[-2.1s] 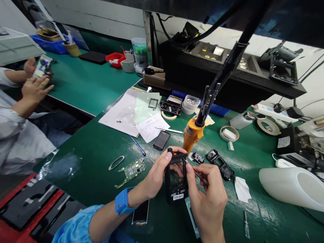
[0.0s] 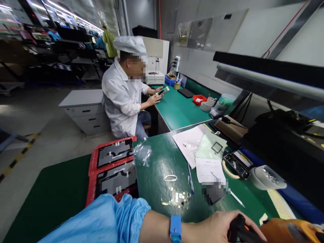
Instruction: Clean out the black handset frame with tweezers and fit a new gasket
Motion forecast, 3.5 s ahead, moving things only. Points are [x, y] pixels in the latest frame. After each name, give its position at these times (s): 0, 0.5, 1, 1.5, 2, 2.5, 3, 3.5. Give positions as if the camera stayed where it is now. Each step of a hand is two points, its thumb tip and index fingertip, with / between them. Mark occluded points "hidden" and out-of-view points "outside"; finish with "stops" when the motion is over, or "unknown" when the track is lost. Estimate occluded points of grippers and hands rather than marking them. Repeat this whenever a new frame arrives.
black handset frame: [243, 231] [242, 240] outside outside outside outside outside outside

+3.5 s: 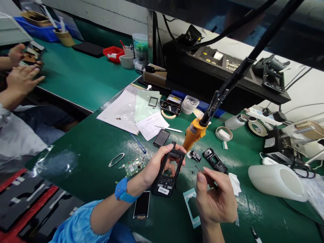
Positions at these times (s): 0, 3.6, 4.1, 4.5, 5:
black handset frame: [169, 172] hidden hidden [162, 156] [168, 161]
metal tweezers: [205, 175] hidden hidden hidden [191, 164]

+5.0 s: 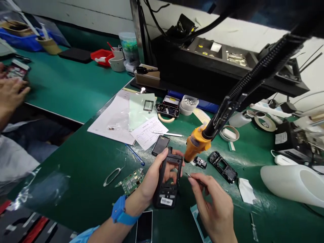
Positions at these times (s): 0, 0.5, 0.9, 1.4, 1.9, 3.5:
metal tweezers: [195, 180] [195, 182] [190, 184] [186, 186] [186, 186] [185, 189]
left hand: [173, 147]/[181, 156] [173, 147]/[181, 156] [174, 148]/[181, 158] [177, 150]/[183, 161] [175, 150]/[183, 160] [178, 152]/[184, 161]
right hand: [194, 178]/[190, 179] [194, 178]/[189, 179] [190, 180]/[184, 180] [186, 182]/[183, 188] [181, 186]/[184, 188] [184, 185]/[180, 190]

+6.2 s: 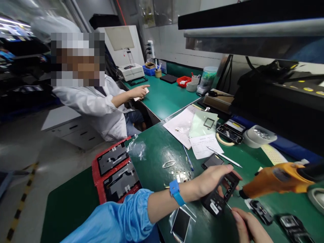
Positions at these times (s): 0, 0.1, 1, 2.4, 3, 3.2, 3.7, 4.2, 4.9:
metal tweezers: hidden [236, 216] [245, 227] [243, 222] [245, 224] [246, 228] [249, 231] [247, 230] [246, 225]
left hand: [231, 166]/[243, 182] [235, 166]/[242, 182] [232, 164]/[234, 174] [229, 163]/[233, 171] [228, 163]/[231, 170] [225, 164]/[230, 170] [225, 163]/[231, 170] [227, 165]/[232, 170] [224, 162]/[232, 171]

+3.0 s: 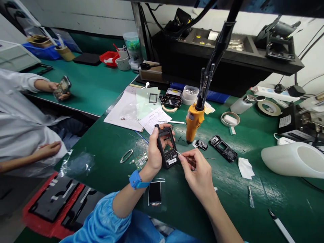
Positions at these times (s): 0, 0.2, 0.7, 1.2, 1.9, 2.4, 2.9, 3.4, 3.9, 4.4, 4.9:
left hand: [160, 124]/[169, 128] [158, 126]/[168, 129] [157, 126]/[169, 128] [158, 126]/[169, 129] [157, 126]/[170, 129] [158, 127]/[170, 129] [156, 125]/[168, 128] [157, 127]/[169, 129] [156, 127]/[168, 129] [157, 128]/[169, 129] [155, 130]/[167, 129]
right hand: [181, 156]/[181, 159] [184, 155]/[181, 161] [182, 156]/[182, 164] [180, 157]/[181, 162] [181, 155]/[183, 165] [183, 154]/[181, 162] [179, 156]/[181, 160] [182, 155]/[183, 161] [178, 157]/[183, 163] [179, 157]/[183, 168] [178, 158]/[181, 165]

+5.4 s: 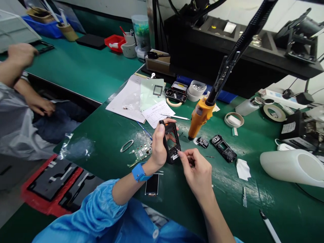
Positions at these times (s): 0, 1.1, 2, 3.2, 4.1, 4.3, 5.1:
metal tweezers: [188, 157] [187, 159] [187, 160] [184, 160] [190, 160] [199, 159] [182, 161]
left hand: [163, 121]/[174, 123] [163, 120]/[174, 122] [163, 121]/[173, 123] [161, 122]/[173, 122] [154, 123]/[169, 121] [153, 123]/[167, 121] [152, 125]/[166, 122]
right hand: [182, 151]/[183, 159] [180, 153]/[181, 158] [180, 153]/[181, 154] [178, 155]/[179, 155] [185, 155]/[181, 156] [195, 154]/[191, 154] [178, 156]/[174, 159]

